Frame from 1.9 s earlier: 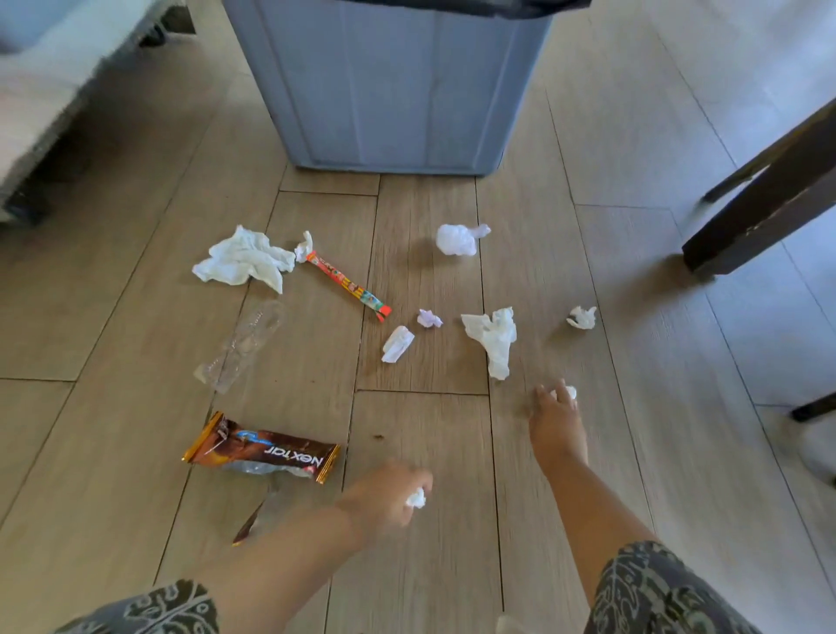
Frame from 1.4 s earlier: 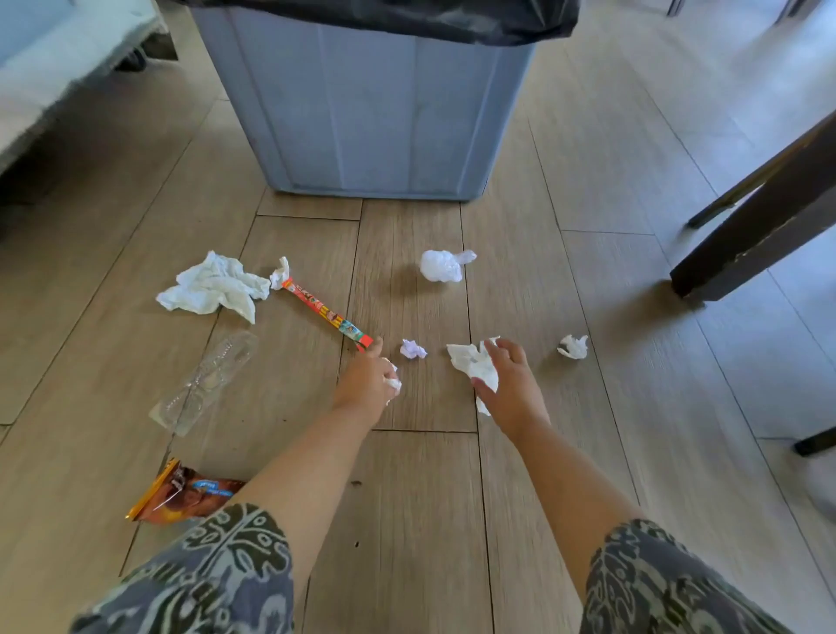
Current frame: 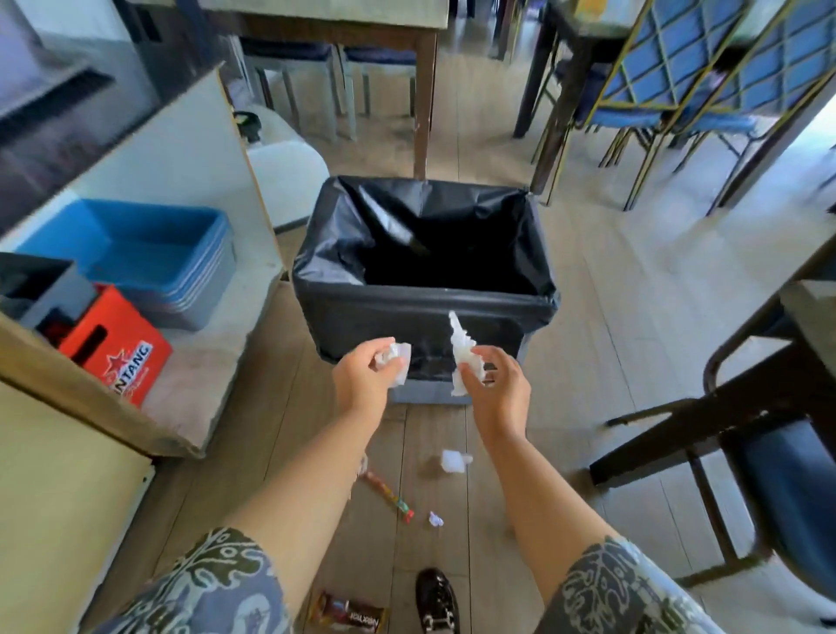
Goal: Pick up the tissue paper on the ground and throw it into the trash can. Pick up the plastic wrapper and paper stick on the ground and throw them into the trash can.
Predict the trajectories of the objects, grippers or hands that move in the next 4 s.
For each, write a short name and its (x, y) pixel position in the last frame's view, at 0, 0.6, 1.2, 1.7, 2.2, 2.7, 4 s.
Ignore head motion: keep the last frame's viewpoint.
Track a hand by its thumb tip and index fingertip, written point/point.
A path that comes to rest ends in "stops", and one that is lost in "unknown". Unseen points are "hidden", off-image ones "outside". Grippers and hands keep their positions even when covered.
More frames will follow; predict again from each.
small white tissue wad: (388, 354) (416, 236) hidden hidden hidden hidden hidden
small white tissue wad: (477, 367) (467, 253) hidden hidden hidden hidden hidden
folded white tissue piece: (401, 365) (423, 250) hidden hidden hidden hidden hidden
long crumpled white tissue: (462, 350) (450, 246) hidden hidden hidden hidden hidden
tiny lilac paper wad: (435, 519) (435, 519) (435, 519) (435, 519) (438, 522) (441, 525) (342, 538)
small crumpled tissue scrap: (523, 519) (523, 519) (523, 519) (523, 519) (523, 519) (482, 493) hidden
round white tissue ball: (453, 461) (453, 461) (453, 461) (453, 461) (453, 461) (453, 461) (423, 494)
clear plastic wrapper: (328, 537) (328, 537) (328, 537) (328, 537) (328, 537) (328, 537) (354, 530)
left hand: (397, 358)/(391, 340) (420, 235)/(406, 234) (438, 270)/(431, 269) (465, 433)/(459, 429) (467, 515)/(460, 507) (439, 525)/(442, 514) (351, 539)/(344, 537)
right hand: (466, 361)/(472, 348) (458, 242)/(464, 242) (473, 277)/(470, 270) (501, 447)/(496, 435) (513, 518)/(513, 505) (483, 496)/(479, 486) (420, 496)/(418, 488)

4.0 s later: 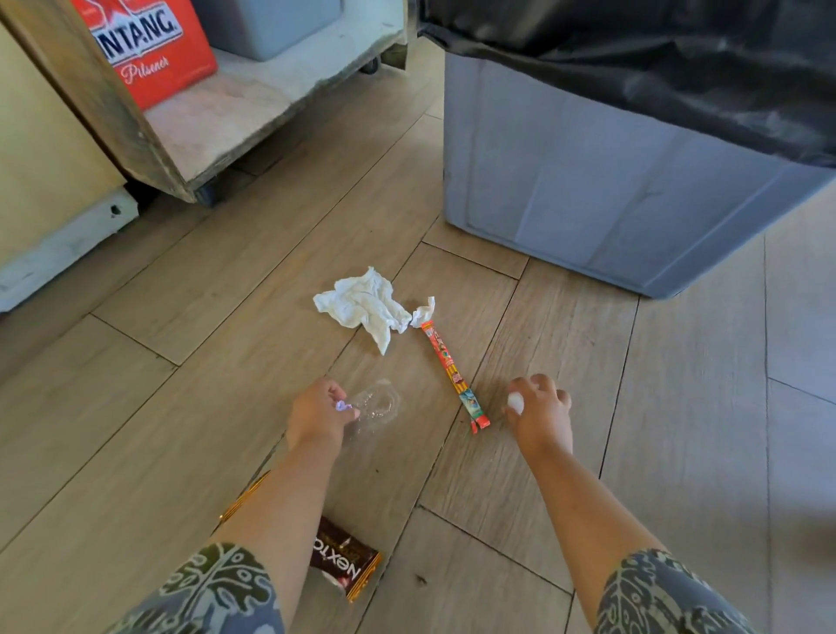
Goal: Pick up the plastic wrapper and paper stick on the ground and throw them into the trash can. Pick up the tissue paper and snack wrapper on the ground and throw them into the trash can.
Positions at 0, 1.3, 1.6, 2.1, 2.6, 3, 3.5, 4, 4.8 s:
round white tissue ball: (516, 403) hidden hidden outside hidden hidden hidden hidden hidden
orange stick wrapper: (455, 375) hidden hidden outside hidden hidden hidden hidden hidden
clear plastic wrapper: (370, 408) hidden hidden outside hidden hidden hidden hidden hidden
brown Nextar snack wrapper: (320, 543) (320, 543) (320, 543) (320, 543) (320, 543) (320, 543) (320, 543) (320, 543) (278, 360)

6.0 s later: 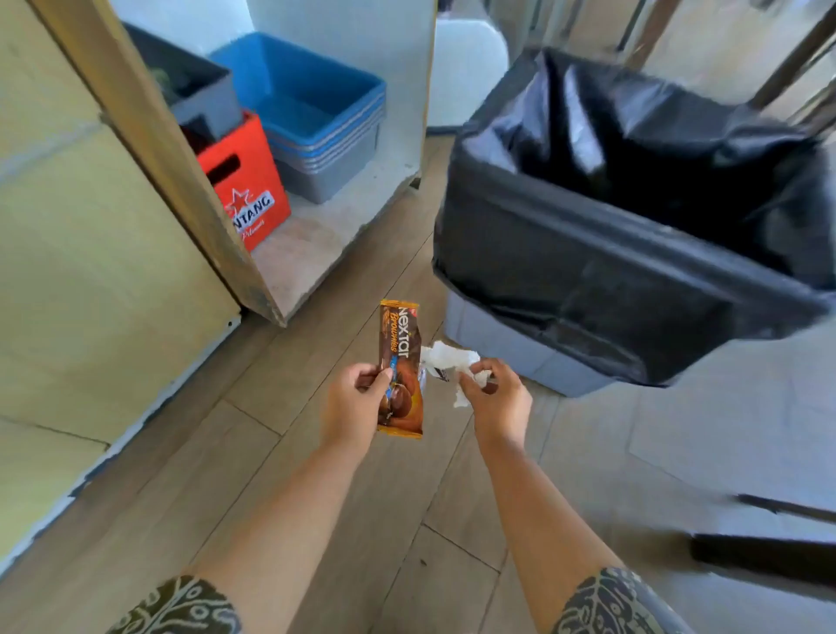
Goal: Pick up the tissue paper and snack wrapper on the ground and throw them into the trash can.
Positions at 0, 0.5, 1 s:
brown Nextar snack wrapper: (401, 369) (607, 155) (670, 119)
large crumpled white tissue: (453, 365) (686, 150) (698, 168)
left hand: (390, 368)/(384, 372) (580, 161)/(557, 172) (645, 128)/(644, 138)
right hand: (461, 368)/(470, 372) (708, 162)/(709, 177) (713, 169)/(710, 174)

